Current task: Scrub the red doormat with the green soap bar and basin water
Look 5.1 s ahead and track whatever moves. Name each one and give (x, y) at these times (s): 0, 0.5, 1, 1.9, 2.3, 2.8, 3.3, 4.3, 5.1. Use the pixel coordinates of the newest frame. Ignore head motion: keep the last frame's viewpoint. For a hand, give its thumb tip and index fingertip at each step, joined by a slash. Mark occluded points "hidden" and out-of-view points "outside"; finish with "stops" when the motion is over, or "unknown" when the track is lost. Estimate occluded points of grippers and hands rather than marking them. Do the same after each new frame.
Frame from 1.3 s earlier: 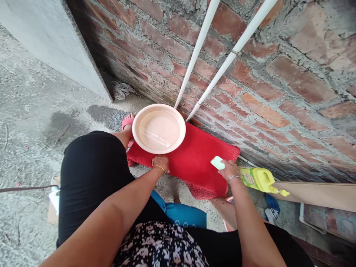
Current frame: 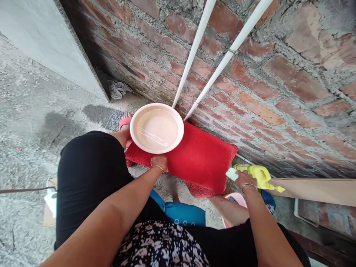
pale green soap-shaped scrub brush: (233, 174) (226, 176) (224, 180) (196, 158) (183, 148) (191, 144) (197, 139) (204, 135) (220, 153)
right hand: (236, 179)/(234, 173) (229, 182)/(227, 173) (228, 187)/(225, 177) unknown

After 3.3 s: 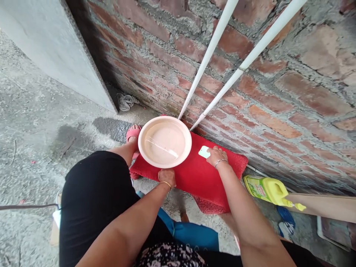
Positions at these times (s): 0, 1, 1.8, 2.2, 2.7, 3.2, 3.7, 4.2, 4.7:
pale green soap-shaped scrub brush: (205, 152) (213, 147) (230, 166) (214, 146) (239, 165) (199, 151) (222, 165) (213, 165) (206, 164)
right hand: (208, 158)/(207, 152) (215, 153)/(214, 145) (233, 172)/(230, 164) (216, 153)/(216, 144) (241, 171)/(241, 163) (202, 158)/(201, 149) (225, 172)/(225, 164) (216, 173)/(214, 164) (209, 172)/(208, 164)

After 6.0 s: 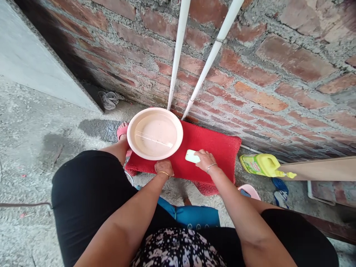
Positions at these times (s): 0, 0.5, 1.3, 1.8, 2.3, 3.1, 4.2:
pale green soap-shaped scrub brush: (193, 156) (218, 163) (221, 167) (179, 161) (223, 173) (218, 178) (190, 171)
right hand: (198, 163)/(194, 156) (223, 170)/(220, 162) (227, 175)/(223, 166) (186, 166)/(182, 160) (228, 179)/(224, 172) (222, 184)/(218, 176) (196, 177)/(192, 172)

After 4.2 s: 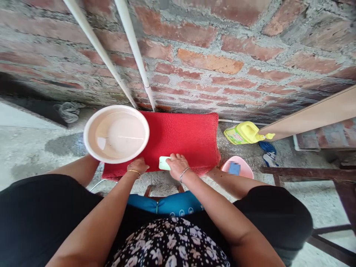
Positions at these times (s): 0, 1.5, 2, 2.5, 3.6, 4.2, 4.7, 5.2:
pale green soap-shaped scrub brush: (166, 163) (151, 166) (180, 166) hidden (184, 150) (172, 140) (178, 137) (186, 135)
left hand: (147, 167)/(144, 163) (153, 174)/(145, 168) (182, 172)/(173, 160) unknown
right hand: (171, 167)/(168, 163) (197, 174)/(193, 164) (201, 178)/(196, 171) (201, 193)/(195, 188) (199, 198)/(192, 193) (197, 197)/(191, 195) (194, 202)/(188, 195) (192, 206)/(187, 194)

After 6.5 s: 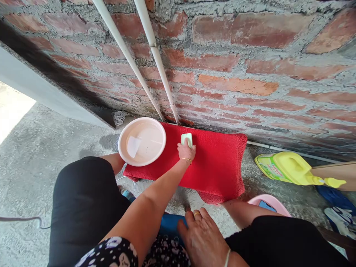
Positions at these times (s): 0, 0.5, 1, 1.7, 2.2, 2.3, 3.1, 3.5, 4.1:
pale green soap-shaped scrub brush: (187, 141) (186, 135) (180, 132) (211, 141) (219, 156) (221, 155) (188, 146) (197, 161) (188, 155)
left hand: (196, 146)/(188, 139) (194, 141)/(187, 133) (188, 136)/(181, 130) (216, 150)/(211, 139) (219, 165)/(219, 153) (223, 164)/(222, 152) (194, 154)/(188, 144) (198, 172)/(196, 159) (193, 163)/(188, 152)
right hand: (182, 236)/(181, 222) (207, 212)/(197, 198) (242, 202)/(232, 184) (228, 203)/(221, 189) (224, 204)/(217, 191) (224, 206)/(217, 193) (217, 202)/(215, 196) (237, 188)/(231, 176) (277, 187)/(274, 177)

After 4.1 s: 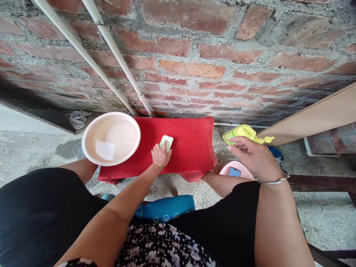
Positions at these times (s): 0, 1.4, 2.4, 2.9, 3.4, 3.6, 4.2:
pale green soap-shaped scrub brush: (166, 144) (160, 156) (166, 160) (168, 155) (163, 169) (162, 171) (163, 175)
left hand: (172, 150)/(166, 141) (161, 164)/(160, 153) (165, 166)/(169, 156) (170, 161)/(168, 151) (173, 168)/(163, 160) (169, 170)/(161, 161) (158, 173)/(159, 171)
right hand: (231, 147)/(230, 142) (232, 153)/(231, 149) (221, 157)/(219, 152) (215, 157)/(212, 151) (174, 175)/(175, 163) (166, 181)/(167, 168) (164, 187)/(165, 168)

